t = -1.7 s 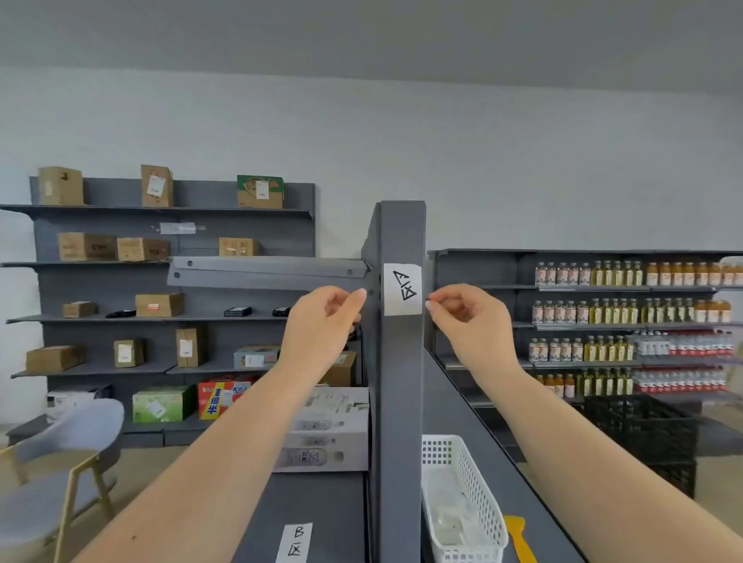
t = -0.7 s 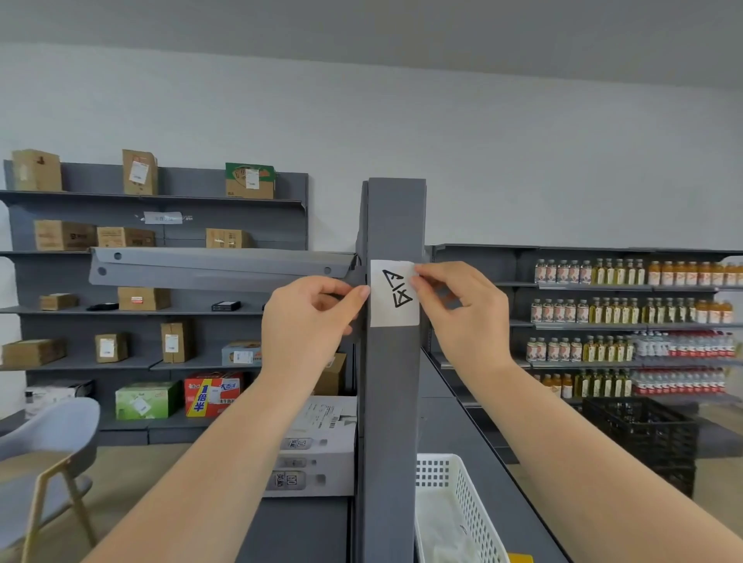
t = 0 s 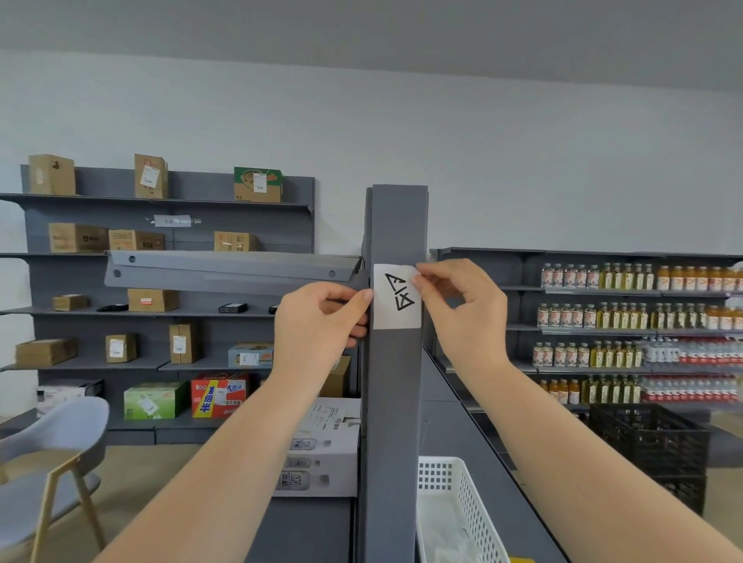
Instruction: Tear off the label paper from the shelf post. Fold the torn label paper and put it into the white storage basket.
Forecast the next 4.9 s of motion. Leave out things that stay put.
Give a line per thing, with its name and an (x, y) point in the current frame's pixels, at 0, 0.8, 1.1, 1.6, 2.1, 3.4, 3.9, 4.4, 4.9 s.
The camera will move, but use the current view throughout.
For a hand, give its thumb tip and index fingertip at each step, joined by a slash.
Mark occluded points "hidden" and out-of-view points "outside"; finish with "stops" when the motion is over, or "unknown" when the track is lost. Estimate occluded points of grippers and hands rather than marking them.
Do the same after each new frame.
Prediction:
white paper label marked A区: (397, 296) (399, 304) (413, 312) (430, 403) (449, 494) outside outside outside (456, 545)
left hand: (366, 291)/(363, 292) (369, 296)/(364, 294) (373, 309)/(383, 300) (404, 357)/(445, 418) (449, 485)/(461, 487) (466, 529)/outside (465, 562)/(462, 550) outside outside
right hand: (418, 277)/(417, 268) (429, 280)/(421, 287) (446, 287)/(440, 293) (452, 374)/(447, 378) (470, 484)/(466, 469) outside outside outside (477, 527)/(461, 526)

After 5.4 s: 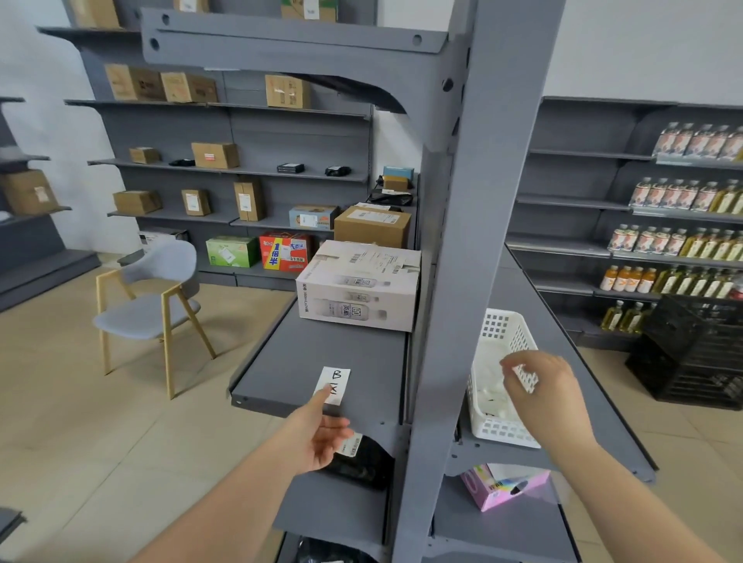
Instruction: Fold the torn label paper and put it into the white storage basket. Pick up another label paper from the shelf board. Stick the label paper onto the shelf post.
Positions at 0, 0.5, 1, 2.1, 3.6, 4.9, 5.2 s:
white paper label marked B区: (331, 385) (340, 403) (393, 417) (474, 428) (497, 418) (649, 370) (661, 374)
small translucent adhesive backing strip: hidden hidden hidden hidden hidden (506, 402) (540, 373)
left hand: (335, 389)/(346, 427) (341, 419)/(348, 428) (369, 392)/(382, 410) (427, 365)/(438, 370) (486, 368)/(481, 378) (505, 415)/(517, 435) (526, 372)/(534, 383)
right hand: (510, 374)/(500, 366) (410, 430)/(399, 427) (405, 395)/(404, 402) (475, 394)/(476, 363) (484, 381)/(491, 366) (662, 348)/(666, 343) (678, 357)/(676, 351)

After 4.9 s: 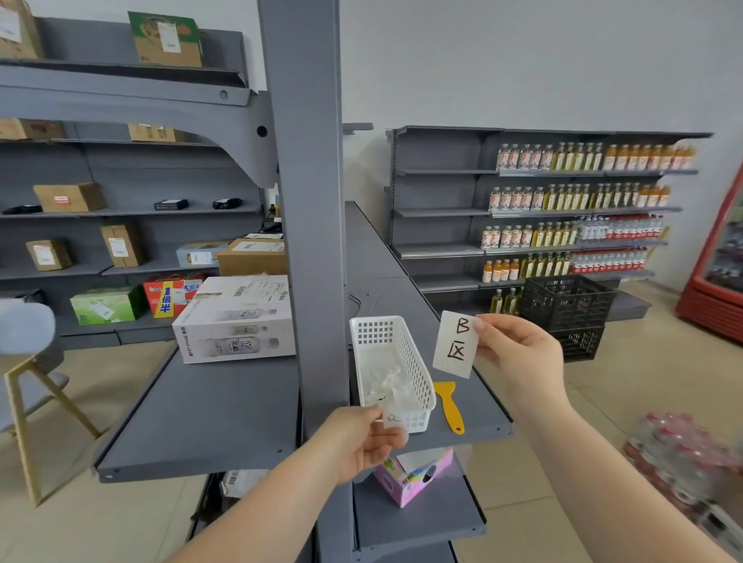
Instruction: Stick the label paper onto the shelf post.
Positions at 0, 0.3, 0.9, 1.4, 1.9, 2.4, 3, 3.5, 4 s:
white paper label marked B区: (456, 344) (465, 345) (429, 322) (339, 216) (303, 126) stops
small translucent adhesive backing strip: (381, 398) (408, 365) hidden hidden hidden hidden hidden hidden hidden
left hand: (381, 410)/(394, 425) (396, 368)/(405, 375) (400, 330)/(415, 342) (325, 234)/(330, 262) (283, 137)/(290, 179) (289, 135)/(291, 178) (278, 85)/(245, 81) (288, 97)/(246, 29) (307, 163)/(252, 65)
right hand: (474, 324)/(475, 320) (486, 329)/(484, 324) (454, 297)/(448, 295) (359, 174)/(359, 178) (323, 83)/(323, 82) (322, 87)/(323, 89) (310, 76)/(334, 75) (320, 97)/(341, 96) (311, 166)/(339, 153)

